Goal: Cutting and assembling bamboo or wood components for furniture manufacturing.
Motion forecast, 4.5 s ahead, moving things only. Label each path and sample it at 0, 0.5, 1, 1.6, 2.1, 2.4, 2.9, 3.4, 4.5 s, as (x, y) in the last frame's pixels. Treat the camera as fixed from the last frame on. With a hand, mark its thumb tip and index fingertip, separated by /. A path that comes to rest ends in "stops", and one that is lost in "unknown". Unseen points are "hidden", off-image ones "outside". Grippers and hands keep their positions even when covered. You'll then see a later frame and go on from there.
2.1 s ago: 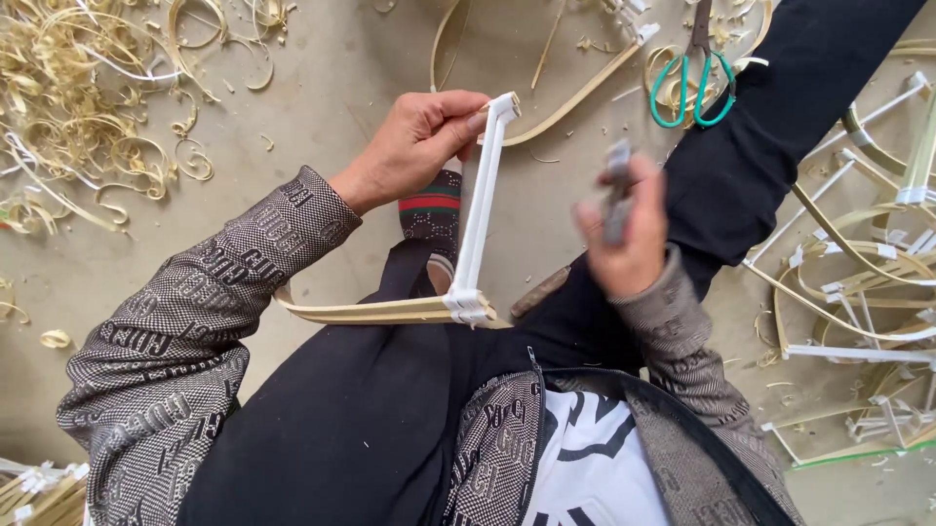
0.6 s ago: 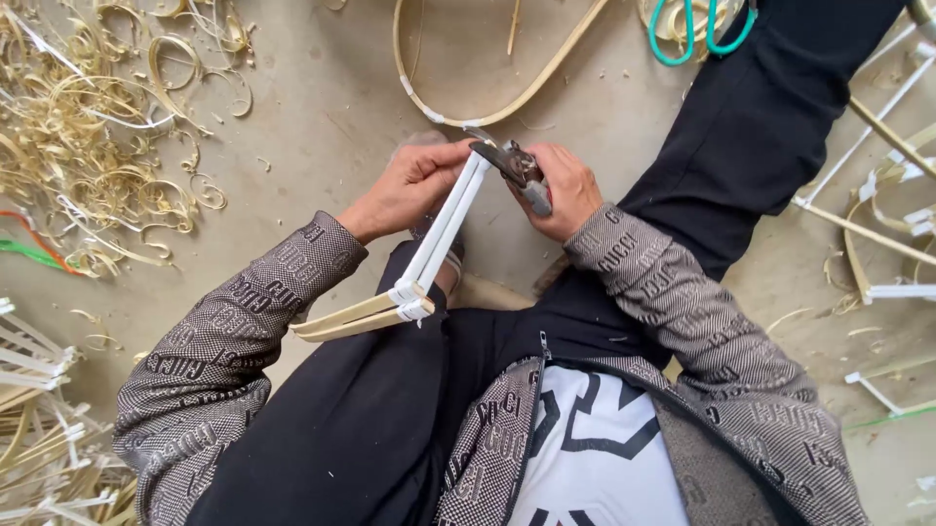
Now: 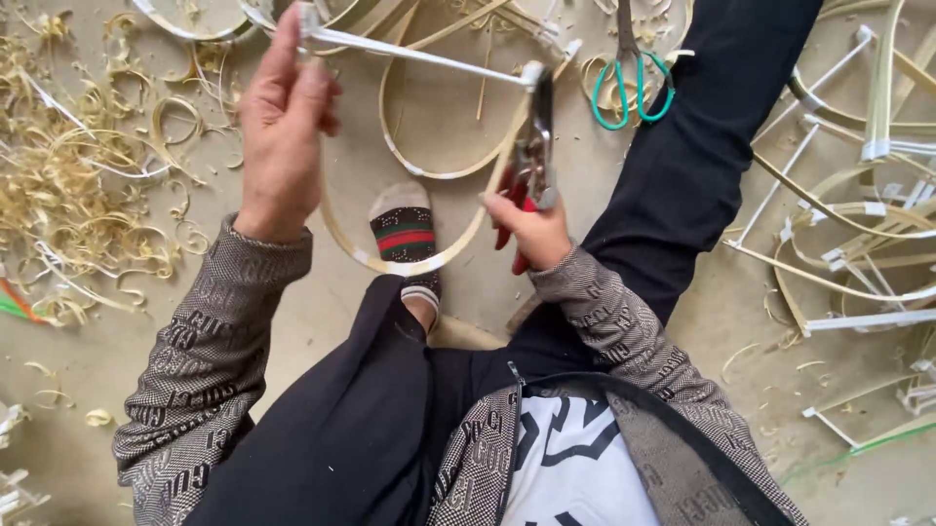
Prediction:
red-handled pruning shears: (532, 168) (868, 231) (618, 144) (584, 185) (456, 253) (368, 247) (477, 154) (447, 175) (462, 201)
U-shaped bamboo frame with white crossbar: (461, 88) (454, 85) (518, 107) (531, 102) (469, 181) (435, 148) (383, 287) (389, 283) (378, 297)
left hand: (321, 73)/(298, 8) (458, 185)/(463, 164) (423, 227)/(444, 199) (369, 155)/(394, 111) (403, 112)/(401, 71) (371, 62)/(376, 30) (411, 159)/(432, 150) (413, 158)/(431, 141) (422, 197)/(446, 173)
right hand: (495, 198)/(498, 196) outside/(915, 198) (579, 149)/(577, 133) (589, 197)/(596, 153) (485, 307)/(497, 262) (446, 290)/(443, 238) (522, 167)/(545, 133) (513, 179)/(508, 119) (477, 242)/(475, 181)

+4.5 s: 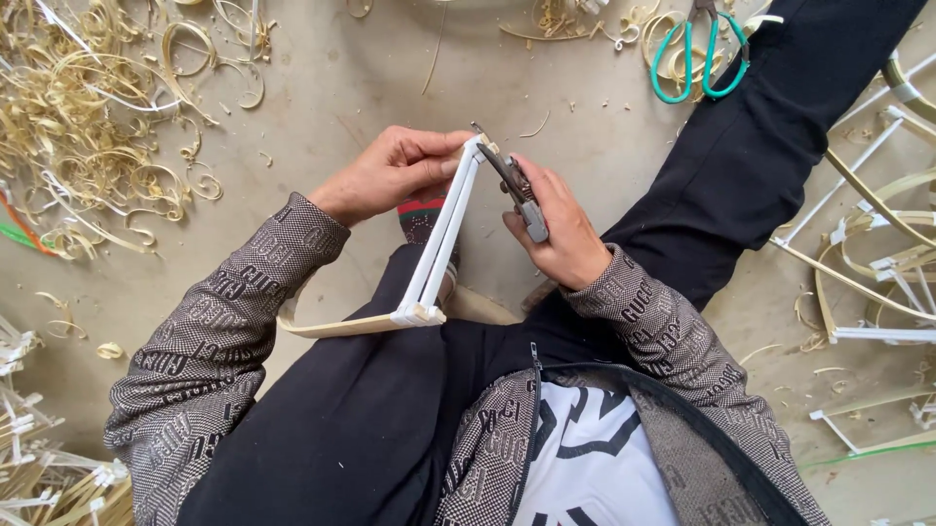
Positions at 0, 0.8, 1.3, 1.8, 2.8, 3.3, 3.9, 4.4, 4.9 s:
red-handled pruning shears: (516, 190) (521, 161) (521, 152) (534, 153) stops
U-shaped bamboo frame with white crossbar: (398, 266) (396, 253) (411, 119) (533, 148) (917, 41) hidden hidden hidden hidden
U-shaped bamboo frame with white crossbar: hidden hidden hidden hidden hidden hidden outside (391, 26) (464, 27)
U-shaped bamboo frame with white crossbar: hidden hidden hidden hidden outside outside outside (613, 30) (613, 30)
left hand: (457, 166)/(486, 142) (433, 147)/(454, 128) (329, 33)/(353, 35) (479, 181)/(479, 58) outside outside outside outside/(238, 5) outside
right hand: (509, 220)/(517, 154) (513, 162)/(522, 146) (531, 192)/(555, 131) (562, 161)/(546, 141) outside (776, 111)/(770, 75) (635, 132)/(626, 104) (618, 133)/(604, 107) (650, 113)/(621, 88)

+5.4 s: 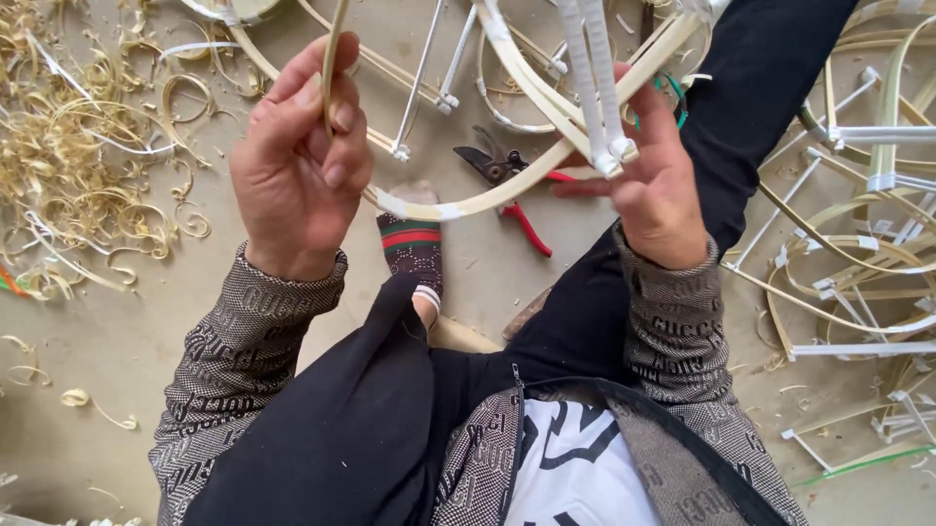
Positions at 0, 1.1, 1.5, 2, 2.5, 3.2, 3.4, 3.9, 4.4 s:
red-handled pruning shears: (515, 183) (515, 183) (515, 183) (514, 185) (631, 176) (499, 220) (498, 214) (515, 208) (503, 211)
U-shaped bamboo frame with white crossbar: (490, 88) (547, 158) (443, 171) (355, 237) (392, 295) (393, 298) (390, 295) (386, 166) (484, 156)
U-shaped bamboo frame with white crossbar: (563, 66) (493, 14) (493, 14) hidden hidden hidden hidden hidden hidden
left hand: (313, 94)/(349, 54) (461, 217)/(489, 186) (344, 62)/(338, 22) (417, 137)/(438, 112) (451, 187)/(473, 170) (449, 203)/(468, 183) (449, 200)/(468, 182) (304, 84)/(314, 88) (382, 109)/(391, 97)
right hand: (629, 169)/(621, 69) (553, 161)/(545, 144) (502, 241)/(514, 210) (520, 232)/(544, 159) (573, 186)/(591, 153) (503, 243)/(503, 191) (495, 227)/(499, 191) (495, 239)/(521, 175) (545, 202)/(552, 175)

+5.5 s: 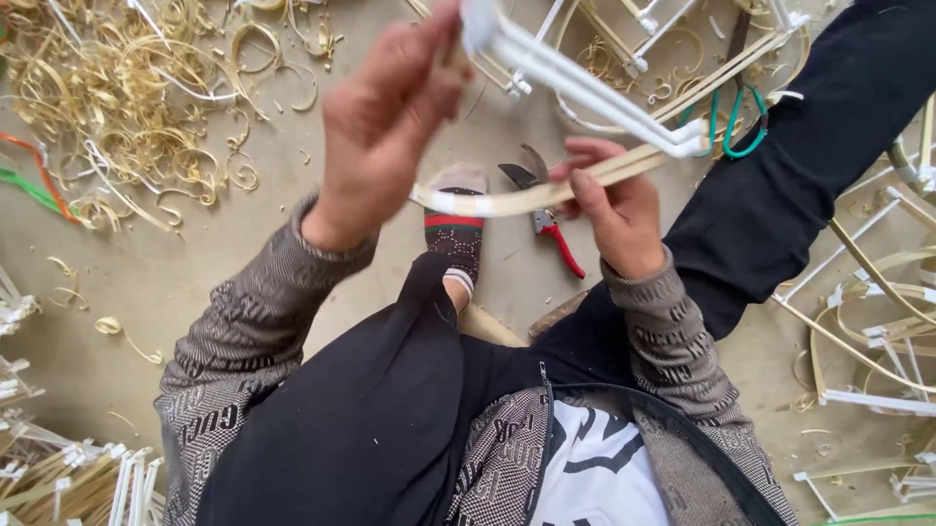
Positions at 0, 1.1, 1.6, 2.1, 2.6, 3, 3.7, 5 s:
red-handled pruning shears: (553, 205) (625, 184) (577, 194) (558, 204) (554, 164) (623, 147) (881, 258) (709, 188)
U-shaped bamboo frame with white crossbar: (541, 131) (431, 261) (437, 267) (417, 275) (416, 253) (514, 146) (810, 264) hidden
U-shaped bamboo frame with white crossbar: (475, 29) (475, 29) (475, 29) (475, 29) (475, 29) (475, 29) (475, 29) (500, 65)
left hand: (465, 93)/(462, 21) (504, 141)/(529, 131) (511, 160)/(534, 144) (504, 183)/(532, 163) (492, 161)/(518, 146) (477, 120)/(473, 89) (480, 61)/(491, 23) (410, 24)/(432, 15)
right hand: (578, 182)/(573, 150) (600, 211)/(613, 167) (570, 213)/(584, 152) (560, 228)/(564, 163) (543, 172)/(556, 153) (571, 155)/(573, 134) (878, 204)/(863, 202) (664, 183)/(669, 160)

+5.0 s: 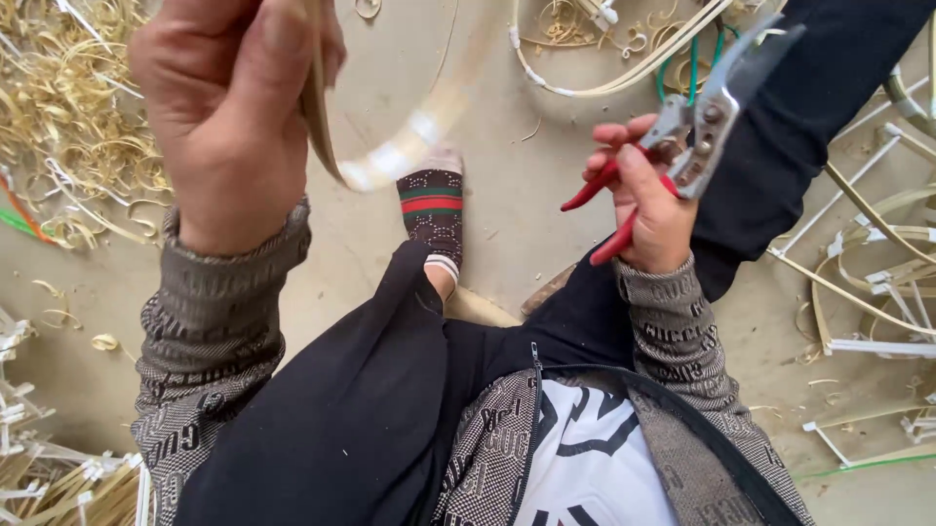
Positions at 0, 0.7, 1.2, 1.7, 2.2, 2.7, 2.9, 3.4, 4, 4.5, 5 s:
red-handled pruning shears: (680, 153) (630, 175) (564, 205) (605, 160) (600, 150) (526, 182) (519, 183) (556, 107) (548, 132) (659, 139) (538, 172)
U-shaped bamboo frame with white crossbar: (402, 66) (482, 116) (333, 155) (401, 291) (401, 275) (391, 275) (389, 269) (400, 199) (421, 261) (396, 269) (395, 225)
left hand: (299, 28)/(325, 13) outside/(377, 10) (407, 40)/(421, 28) (472, 132)/(498, 108) (473, 134)/(496, 112) (460, 164)/(484, 138) (456, 174)/(480, 149) (398, 87)/(414, 63) (481, 155)/(493, 101) (470, 155)/(494, 124) (446, 128)/(464, 105)
right hand: (632, 153)/(635, 127) (548, 211)/(569, 163) (511, 235)/(520, 191) (617, 135)/(632, 93) (555, 169)/(573, 113) (524, 204)/(531, 145) (512, 204)/(519, 153) (524, 134)/(536, 124) (496, 166)/(499, 128) (595, 146)/(631, 93) (512, 209)/(552, 126)

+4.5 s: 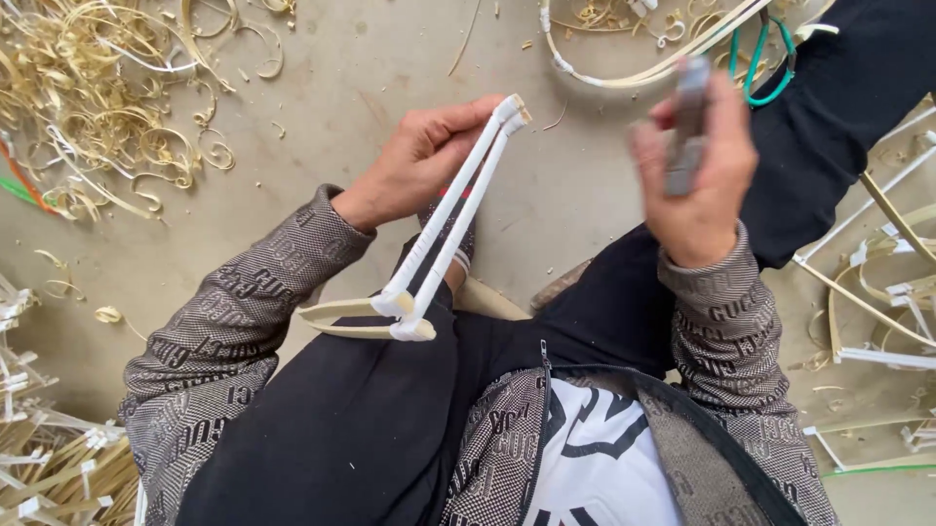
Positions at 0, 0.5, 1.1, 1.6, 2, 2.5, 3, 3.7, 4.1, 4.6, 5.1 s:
red-handled pruning shears: (687, 129) (553, 158) (557, 145) (557, 145) (557, 145) (557, 145) (557, 145) (557, 145) (557, 145) (549, 150) (555, 132)
U-shaped bamboo frame with white crossbar: (402, 256) (402, 209) (442, 207) (463, 108) outside outside stops
U-shaped bamboo frame with white crossbar: hidden hidden hidden hidden hidden outside (546, 64) (504, 83) (473, 124) (393, 198) (417, 243)
left hand: (484, 137)/(511, 105) (459, 107)/(480, 84) (501, 112)/(528, 88) (428, 31)/(443, 15) unknown
right hand: (617, 132)/(661, 76) (524, 195)/(571, 109) (511, 110)/(534, 83) (545, 126)/(509, 110) outside (708, 75)/(700, 34) (595, 87)/(570, 50) (529, 217)/(521, 203) (460, 266)/(458, 234) (560, 197)/(578, 131) (562, 159)/(570, 107)

